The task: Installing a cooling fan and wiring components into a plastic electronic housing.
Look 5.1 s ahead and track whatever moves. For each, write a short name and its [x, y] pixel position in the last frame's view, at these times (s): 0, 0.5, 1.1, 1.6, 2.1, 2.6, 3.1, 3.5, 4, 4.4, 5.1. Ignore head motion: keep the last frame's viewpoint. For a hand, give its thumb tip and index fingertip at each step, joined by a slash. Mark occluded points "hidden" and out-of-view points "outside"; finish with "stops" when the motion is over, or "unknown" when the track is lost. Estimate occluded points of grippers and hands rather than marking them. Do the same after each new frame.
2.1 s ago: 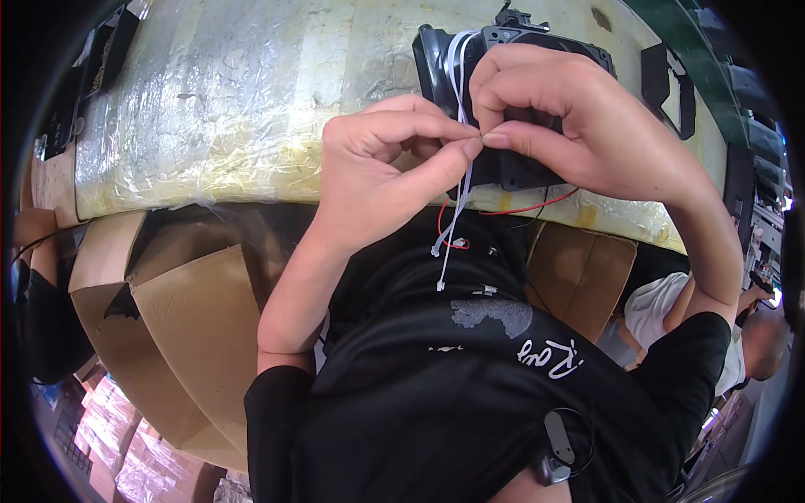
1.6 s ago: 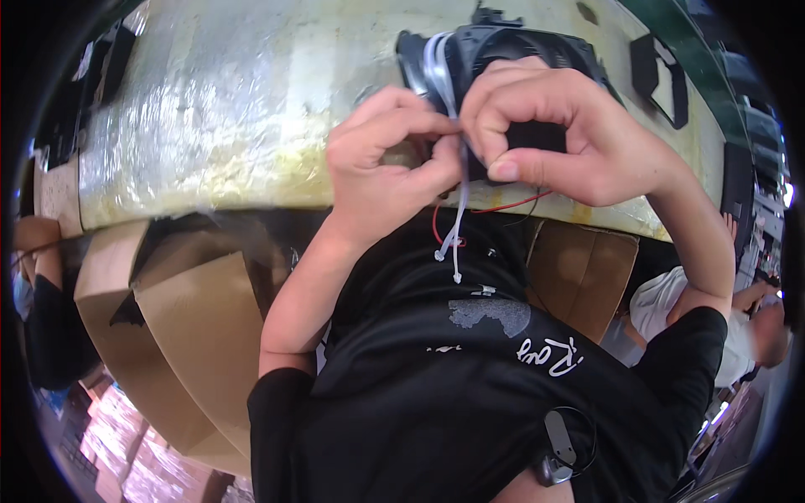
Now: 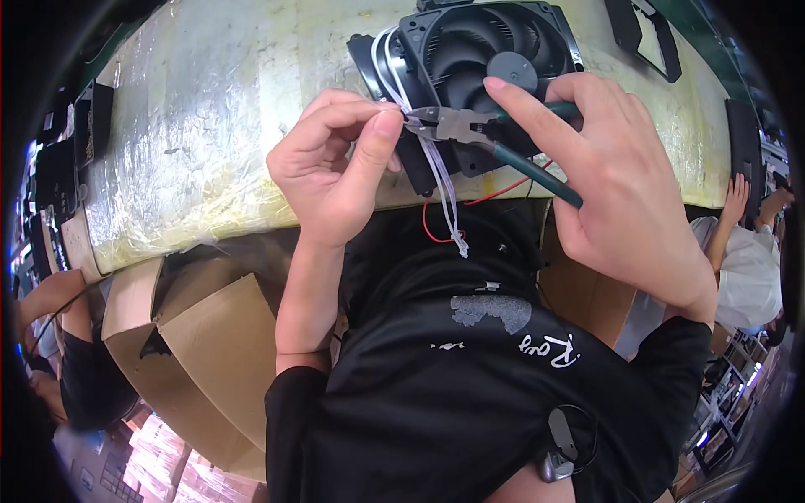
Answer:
black cooling fan and heatsink assembly: [491, 88] [491, 88] [491, 88] [462, 86] [165, 49] stops
black cooling fan and heatsink assembly: hidden hidden hidden hidden hidden hidden hidden hidden [678, 98] [519, 60] [467, 53]
green-handled cutting pliers: [493, 133] [477, 141] [616, 88] [619, 95] stops
left hand: [392, 116]/[391, 109] [401, 117]/[399, 110] [311, 218]/[310, 217] [333, 192]/[318, 175] [331, 226]/[319, 206] [317, 329]/[310, 329] unknown
right hand: [583, 173]/[501, 88] [569, 179]/[493, 105] [620, 90]/[637, 61] [495, 28]/[487, 33] [184, 3]/outside unknown

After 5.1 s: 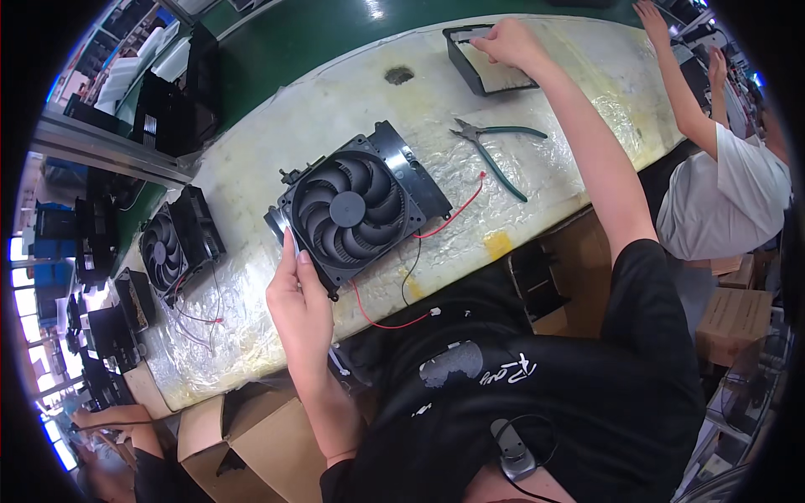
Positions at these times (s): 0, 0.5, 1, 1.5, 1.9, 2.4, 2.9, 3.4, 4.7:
white zip tie: hidden hidden [479, 40] [313, 253] [317, 262] [324, 269] [264, 268] [299, 244] [308, 249]
left hand: [302, 256]/[292, 231] [307, 261]/[279, 236] [317, 264]/[299, 248] [313, 275]/[319, 252] [335, 273]/[339, 266] [345, 274]/[342, 272] [300, 272]/[297, 246] [302, 280]/[308, 255] [311, 264]/[315, 258]
right hand: [474, 43]/[488, 50] [494, 12]/[498, 17] [481, 36]/[490, 43] [342, 228]/[326, 225] [331, 218]/[308, 194] [294, 270]/[297, 265] [246, 232]/[236, 230] [287, 219]/[288, 215] [315, 234]/[291, 235]

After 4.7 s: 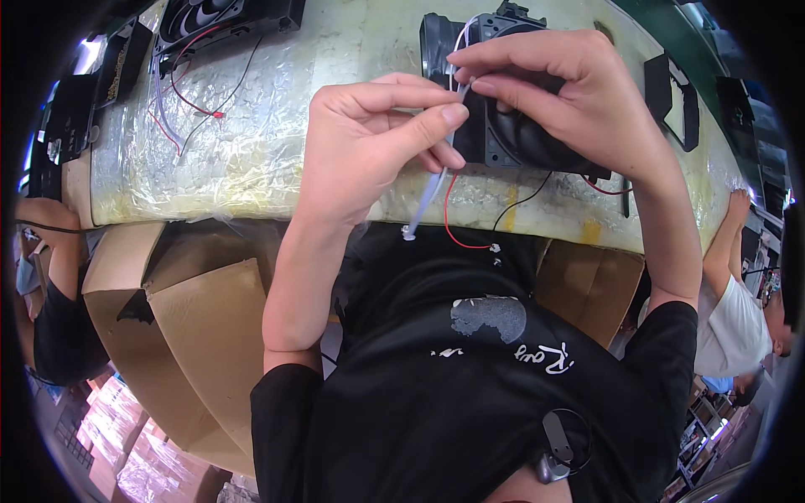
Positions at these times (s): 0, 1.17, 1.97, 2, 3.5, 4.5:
green-handled cutting pliers: [625, 196] [625, 196] [625, 196] [625, 196] [613, 153] [508, 121]
white zip tie: [463, 92] [462, 94] [458, 99] [459, 99] [465, 132] [454, 109]
left hand: [455, 111]/[459, 107] [456, 114]/[419, 69] [458, 116]/[421, 74] [459, 115]/[421, 74] [452, 131]/[466, 120] [443, 99]/[444, 96]
right hand: [490, 84]/[456, 59] [484, 78]/[467, 58] [488, 90]/[483, 82] [487, 90]/[482, 80] [616, 183]/[644, 150] [595, 166]/[537, 89]

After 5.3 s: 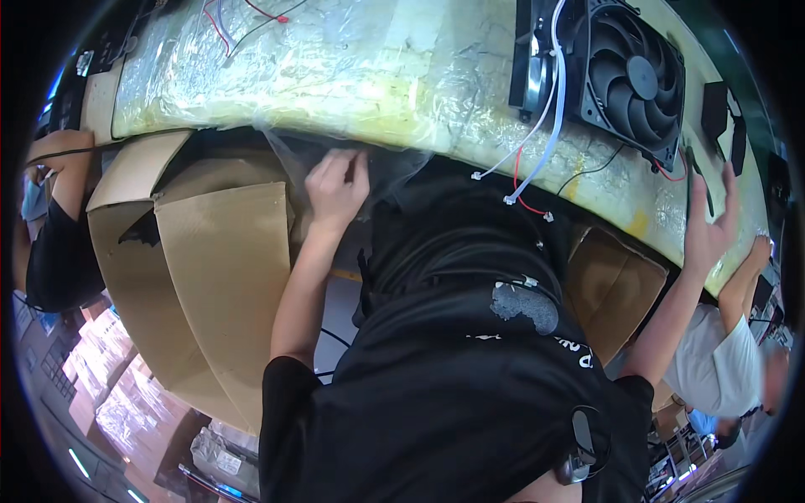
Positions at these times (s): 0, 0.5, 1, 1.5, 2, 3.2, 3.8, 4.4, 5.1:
black cooling fan and heatsink assembly: [614, 75] [640, 79] [736, 146] [736, 288] [654, 270] [617, 206] [632, 174] [745, 175] hidden
green-handled cutting pliers: [696, 182] [677, 180] stops
black plastic housing: hidden hidden hidden [665, 63] [612, 100] [582, 88] [604, 116] [733, 98] hidden
left hand: [361, 155]/[357, 154] [601, 204]/[617, 180] unknown
right hand: [695, 173]/[718, 157] [603, 102]/[601, 45] [705, 192]/[755, 165] [736, 342]/[745, 295] [707, 328]/[694, 274] [660, 257]/[643, 204] [624, 353]/[613, 263] [761, 234]/[746, 151] unknown

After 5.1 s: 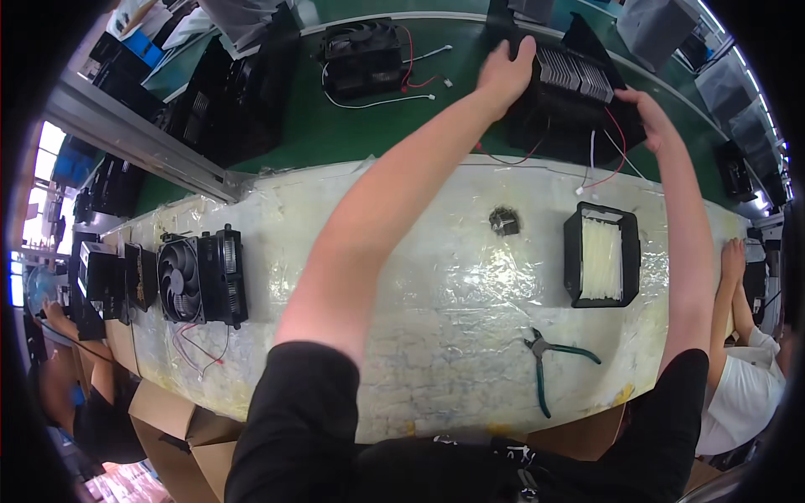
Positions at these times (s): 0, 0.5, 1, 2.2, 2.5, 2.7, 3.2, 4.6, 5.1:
black cooling fan and heatsink assembly: [566, 88] [603, 103] [603, 103] hidden hidden hidden hidden hidden hidden
black cooling fan and heatsink assembly: [362, 59] [388, 57] [395, 21] [417, 375] [410, 374] [412, 379] [416, 383] [395, 410] [395, 410]
black plastic housing: [560, 88] [589, 113] [589, 113] hidden hidden hidden hidden hidden hidden
left hand: [536, 45]/[497, 37] [376, 40]/[371, 55] [362, 44]/[330, 27] [348, 380]/[344, 345] [341, 378]/[337, 343] [343, 381]/[340, 347] [347, 385]/[343, 348] [324, 395]/[349, 404] [336, 401]/[348, 381]
right hand: [617, 89]/[606, 86] [668, 102]/[665, 87] [643, 78]/outside [613, 251]/[615, 242] [595, 203]/[598, 216] [598, 202]/[596, 214] [600, 200]/[600, 217] [362, 430]/[345, 418] [347, 408]/[338, 396]

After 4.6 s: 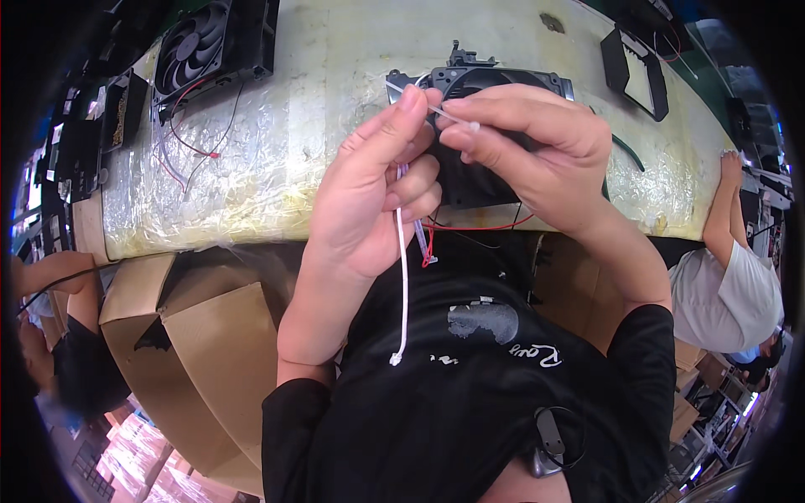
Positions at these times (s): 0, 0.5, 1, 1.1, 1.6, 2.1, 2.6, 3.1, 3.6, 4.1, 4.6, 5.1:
white zip tie: [435, 108] [424, 112] [434, 112] [434, 113] [431, 112] [424, 132] [427, 141] [419, 156] [427, 140] [425, 140] [428, 146] [432, 146]
left hand: [401, 93]/[439, 100] [391, 147]/[404, 127] [392, 149]/[400, 128] [392, 149]/[400, 128] [392, 149]/[400, 128] [387, 157]/[403, 133] [418, 187]/[423, 147] [421, 185]/[426, 151] [419, 155]/[433, 153] [418, 154]/[419, 142] [427, 159]/[402, 118] [428, 155]/[402, 119]
right hand: [453, 146]/[444, 102] [459, 71]/[439, 66] [437, 63]/[427, 64] [437, 63]/[428, 64] [438, 61]/[429, 62] [438, 95]/[424, 87] [442, 137]/[431, 125] [464, 134]/[441, 121] [445, 132]/[434, 125] [444, 132]/[432, 130] [442, 130]/[432, 129] [445, 138]/[439, 128]

